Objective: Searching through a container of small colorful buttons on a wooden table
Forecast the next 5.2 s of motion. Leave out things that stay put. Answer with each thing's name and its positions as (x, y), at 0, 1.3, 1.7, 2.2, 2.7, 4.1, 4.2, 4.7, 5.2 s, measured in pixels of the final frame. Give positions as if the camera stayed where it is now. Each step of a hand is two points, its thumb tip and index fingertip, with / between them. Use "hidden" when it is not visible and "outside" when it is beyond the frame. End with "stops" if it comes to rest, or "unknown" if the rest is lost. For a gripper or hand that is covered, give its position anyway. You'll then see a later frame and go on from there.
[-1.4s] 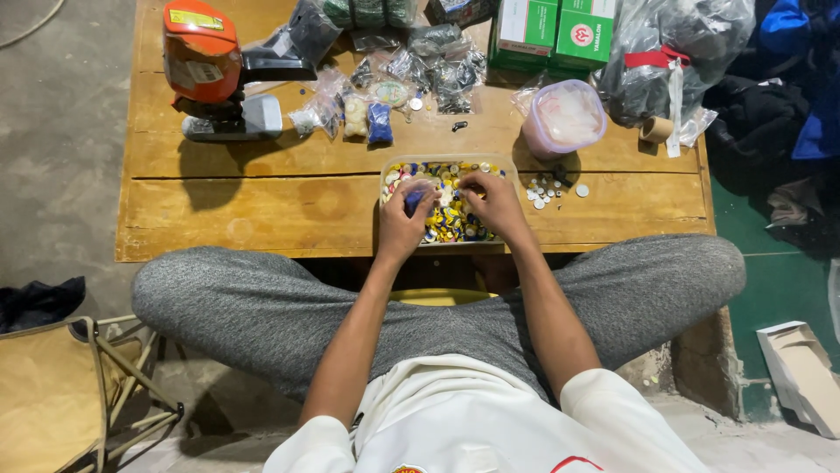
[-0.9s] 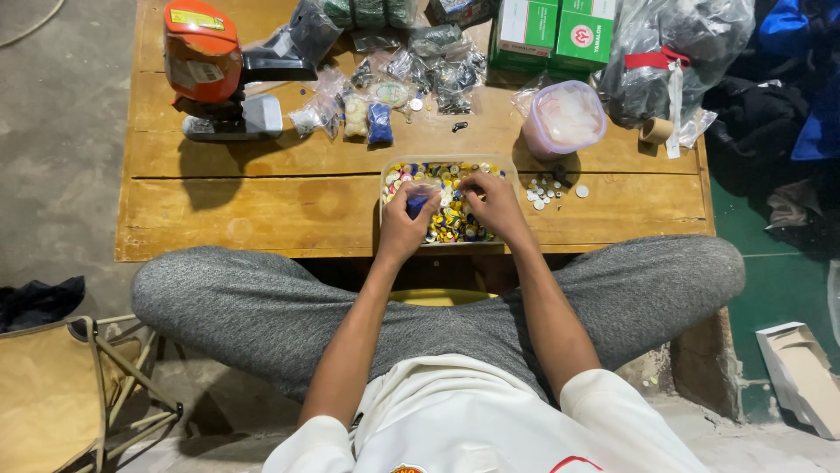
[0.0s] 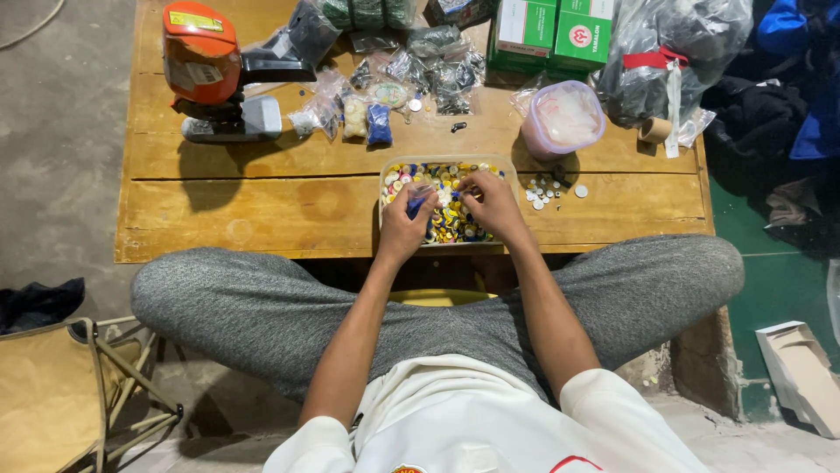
right hand: (464, 194)/(457, 186) (458, 202)/(449, 188) (448, 214)/(444, 204) (447, 205)/(445, 192) (459, 200)/(451, 189) (467, 185)/(461, 178) (461, 189)/(455, 179) (448, 200)/(450, 195) (456, 195)/(456, 180)

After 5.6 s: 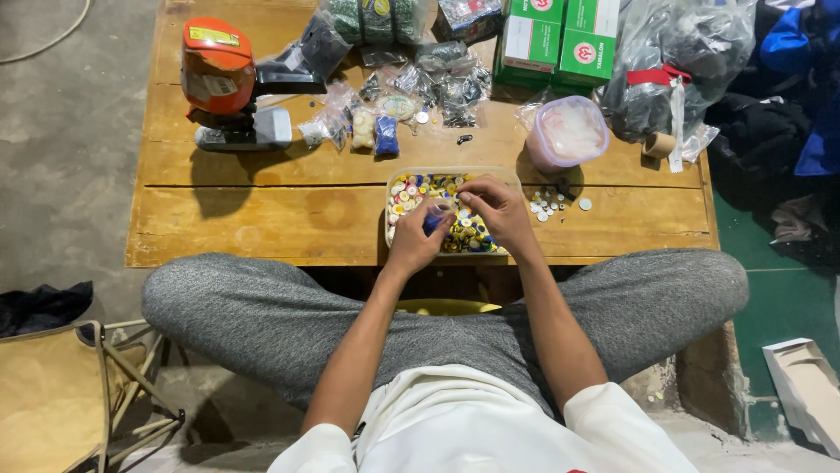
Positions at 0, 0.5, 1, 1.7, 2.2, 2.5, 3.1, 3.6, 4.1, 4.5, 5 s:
small clear bag of blue buttons: (434, 217) (437, 216) (424, 207) (426, 205) (425, 206) (428, 208) (421, 209) (419, 208) (413, 206) (416, 215) (425, 219)
left hand: (456, 221)/(449, 208) (455, 221)/(452, 209) (441, 212)/(430, 190) (445, 214)/(432, 198) (452, 209)/(437, 192) (449, 216)/(434, 201) (448, 209)/(431, 193) (438, 205)/(430, 203) (432, 197)/(427, 199) (433, 207)/(429, 206) (449, 213)/(437, 209)
right hand: (460, 195)/(458, 188) (459, 199)/(453, 192) (452, 227)/(447, 212) (472, 208)/(463, 195) (472, 205)/(463, 192) (474, 207)/(466, 198) (449, 223)/(449, 201) (459, 204)/(455, 187) (465, 206)/(460, 182) (452, 219)/(452, 212) (457, 208)/(455, 197)

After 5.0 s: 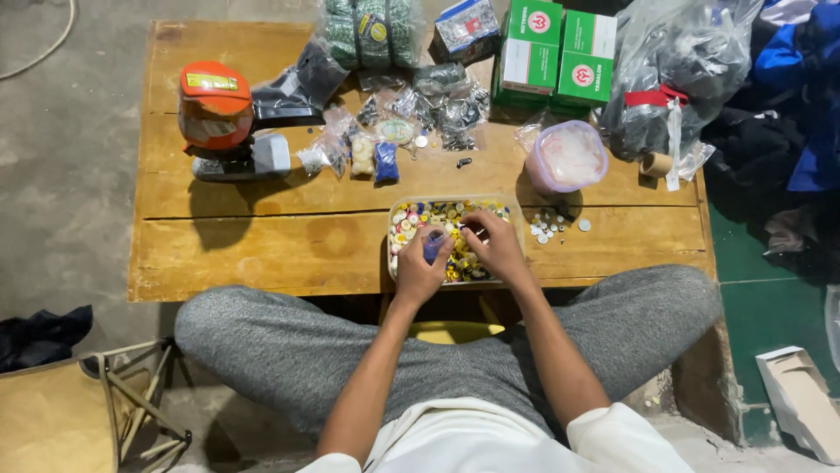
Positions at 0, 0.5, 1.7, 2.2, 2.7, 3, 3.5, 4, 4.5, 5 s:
small clear bag of blue buttons: (433, 244) (436, 249) (442, 241) (442, 233) (432, 228) (426, 228) (430, 225) (429, 222) (433, 227) (432, 233)
left hand: (456, 239)/(444, 234) (456, 243)/(446, 238) (458, 244)/(456, 234) (452, 244)/(452, 222) (451, 229)/(442, 215) (450, 228)/(440, 223) (446, 234)/(437, 210) (447, 231)/(430, 211) (452, 232)/(442, 217) (458, 235)/(442, 221)
right hand: (462, 230)/(461, 220) (465, 243)/(461, 235) (454, 234)/(448, 226) (461, 220)/(454, 210) (451, 246)/(450, 233) (461, 227)/(457, 218) (477, 212)/(472, 201) (478, 214)/(473, 199) (462, 226)/(457, 208) (465, 224)/(461, 214)

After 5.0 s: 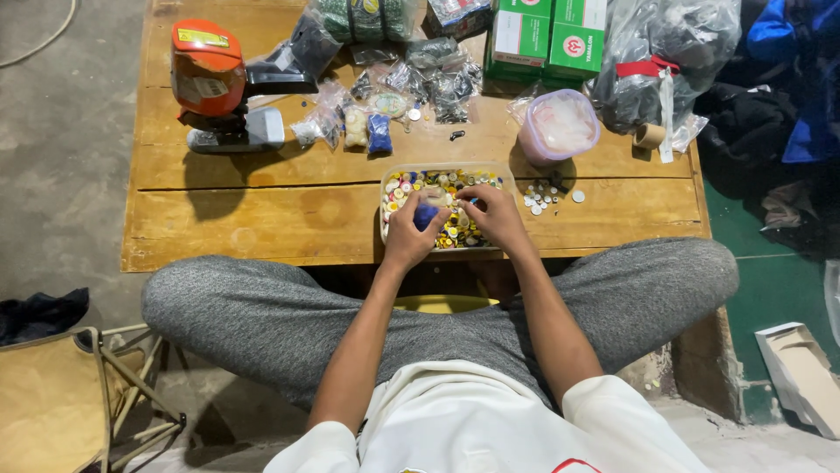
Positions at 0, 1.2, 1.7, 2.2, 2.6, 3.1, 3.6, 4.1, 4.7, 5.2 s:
left hand: (453, 212)/(436, 200) (453, 217)/(430, 182) (447, 209)/(438, 196) (444, 211)/(434, 206) (447, 214)/(436, 208) (449, 213)/(438, 206) (448, 212)/(438, 211) (445, 213)/(426, 182) (445, 206)/(433, 192) (440, 206)/(432, 193)
right hand: (460, 204)/(456, 194) (451, 226)/(444, 199) (451, 216)/(451, 198) (454, 200)/(452, 194) (455, 200)/(455, 191) (461, 202)/(456, 190) (457, 210)/(456, 193) (462, 205)/(454, 190) (457, 202)/(456, 185) (464, 208)/(455, 197)

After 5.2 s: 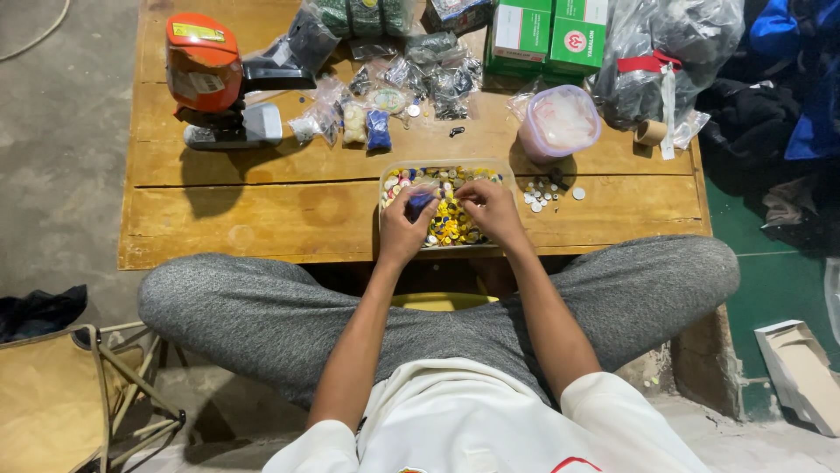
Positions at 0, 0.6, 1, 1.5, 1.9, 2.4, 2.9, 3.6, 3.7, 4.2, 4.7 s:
small clear bag of blue buttons: (420, 201) (416, 205) (416, 201) (415, 198) (419, 202) (435, 215) (425, 198) (422, 199) (427, 200) (427, 198) (431, 203)
left hand: (439, 202)/(431, 189) (436, 201)/(433, 197) (437, 196)/(426, 190) (431, 194)/(429, 189) (435, 198)/(429, 191) (456, 215)/(449, 202) (445, 207)/(432, 183) (443, 206)/(425, 188) (446, 209)/(423, 188) (447, 207)/(430, 192) (448, 210)/(432, 193)
right hand: (463, 204)/(455, 193) (460, 193)/(453, 182) (476, 184)/(466, 174) (454, 201)/(451, 194) (457, 196)/(456, 190) (448, 200)/(448, 191) (460, 215)/(460, 197) (456, 207)/(449, 194) (456, 202)/(451, 192) (460, 199)/(457, 189) (455, 218)/(451, 205)

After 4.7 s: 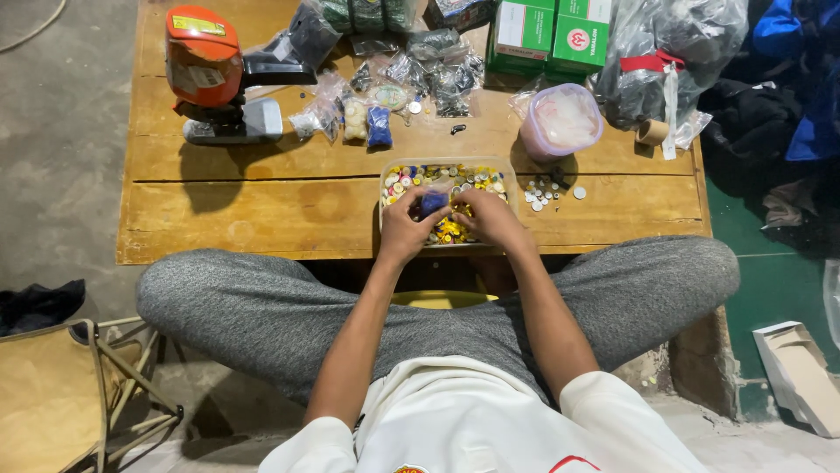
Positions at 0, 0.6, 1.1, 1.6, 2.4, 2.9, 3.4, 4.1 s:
small clear bag of blue buttons: (433, 201) (428, 199) (431, 199) (429, 199) (423, 197) (423, 202) (415, 195) (416, 200)
left hand: (450, 208)/(434, 191) (442, 201)/(437, 188) (447, 206)/(433, 197) (450, 207)/(437, 190) (442, 203)/(431, 191) (446, 203)/(436, 194) (433, 191)/(422, 188) (427, 190)/(427, 186)
right hand: (456, 217)/(453, 203) (453, 221)/(449, 196) (466, 204)/(458, 193) (460, 210)/(451, 196) (467, 196)/(457, 179) (474, 174)/(463, 172) (474, 186)/(461, 175) (437, 215)/(437, 189)

